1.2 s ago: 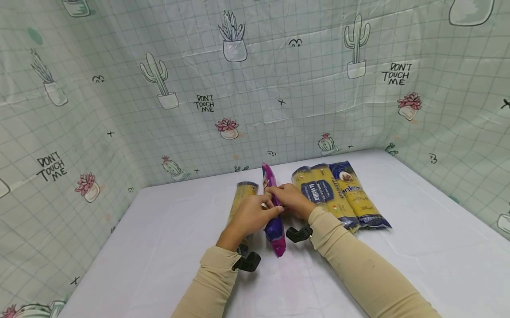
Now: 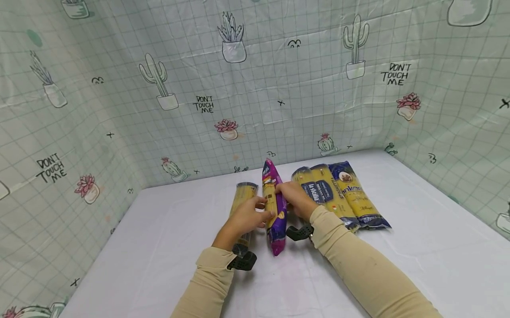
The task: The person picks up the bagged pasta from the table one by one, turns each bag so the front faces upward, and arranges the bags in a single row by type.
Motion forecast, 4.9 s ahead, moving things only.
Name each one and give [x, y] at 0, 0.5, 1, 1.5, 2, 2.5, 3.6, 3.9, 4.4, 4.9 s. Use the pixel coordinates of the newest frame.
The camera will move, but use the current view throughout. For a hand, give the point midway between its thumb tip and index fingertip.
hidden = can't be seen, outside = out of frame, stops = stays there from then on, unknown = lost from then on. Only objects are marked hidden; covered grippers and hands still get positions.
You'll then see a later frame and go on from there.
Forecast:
pink and purple spaghetti bag: [274, 207] [274, 205] [277, 194] [278, 187] [280, 188] [282, 188] [284, 193] stops
left hand: [273, 206] [271, 200] [273, 196] [278, 198] [279, 199] [280, 198] [277, 198] [278, 194] [281, 199] [283, 199]
right hand: [277, 190] [279, 187] [281, 177] [283, 170] [279, 169] [282, 172] [286, 177] stops

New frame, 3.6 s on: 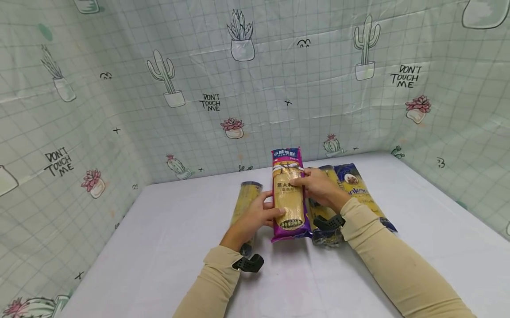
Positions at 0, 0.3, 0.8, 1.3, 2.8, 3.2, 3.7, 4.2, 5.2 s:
pink and purple spaghetti bag: [289, 193] [289, 194] [289, 192] [291, 192] [293, 192] [292, 197] [294, 199] [294, 203] [296, 208]
left hand: [283, 199] [283, 195] [286, 199] [289, 199] [288, 199] [289, 207] [290, 209] [290, 213] [292, 218]
right hand: [292, 177] [292, 176] [292, 174] [292, 175] [296, 177] [299, 180] [303, 181] [306, 189] [300, 188]

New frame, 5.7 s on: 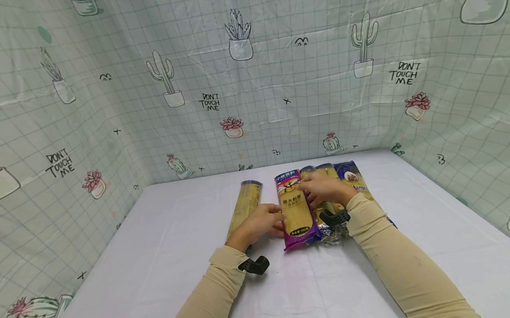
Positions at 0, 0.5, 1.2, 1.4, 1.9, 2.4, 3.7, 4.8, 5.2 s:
yellow and navy spaghetti bag: [245, 215] [245, 215] [245, 215] [245, 215] [245, 215] [245, 215] [251, 217] [263, 215] [268, 214]
left hand: [287, 212] [283, 211] [258, 197] [253, 197] [242, 200] [240, 203] [248, 214] [260, 201] [262, 199]
right hand: [299, 186] [302, 179] [284, 191] [280, 192] [272, 201] [267, 208] [265, 209] [263, 207] [267, 212]

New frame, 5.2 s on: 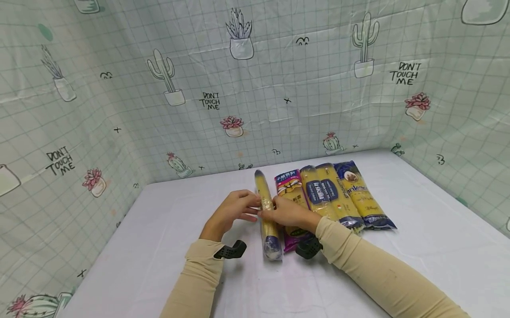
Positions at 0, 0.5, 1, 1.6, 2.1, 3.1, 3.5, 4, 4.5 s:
yellow and navy spaghetti bag: [268, 214] [268, 213] [267, 210] [266, 206] [266, 205] [265, 203] [265, 201] [265, 197] [260, 196]
left hand: [262, 198] [258, 200] [257, 200] [262, 204] [263, 200] [261, 194] [260, 192] [260, 187] [255, 186]
right hand: [267, 211] [269, 213] [268, 209] [268, 203] [268, 202] [268, 201] [267, 200] stops

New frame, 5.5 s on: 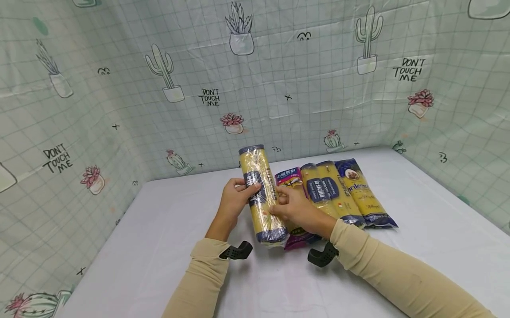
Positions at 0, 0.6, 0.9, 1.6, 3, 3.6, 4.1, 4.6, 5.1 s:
yellow and navy spaghetti bag: [262, 193] [270, 191] [271, 190] [270, 195] [268, 203] [270, 206] [270, 206] [270, 209] [270, 211]
left hand: [256, 183] [258, 181] [259, 181] [262, 183] [261, 193] [262, 195] [263, 197] stops
right hand: [271, 198] [279, 192] [279, 193] [273, 197] [278, 201] [277, 205] [276, 206] [275, 210] [275, 211]

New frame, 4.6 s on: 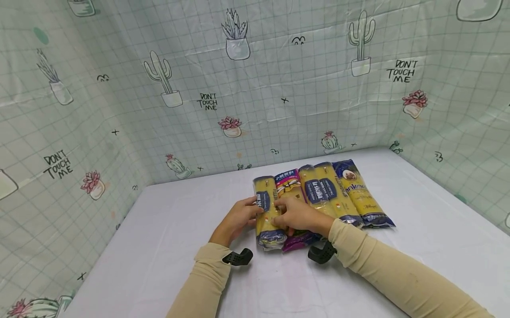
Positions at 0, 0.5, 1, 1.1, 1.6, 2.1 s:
right hand: [274, 211] [274, 213] [275, 214] [275, 214] [276, 211] [283, 199]

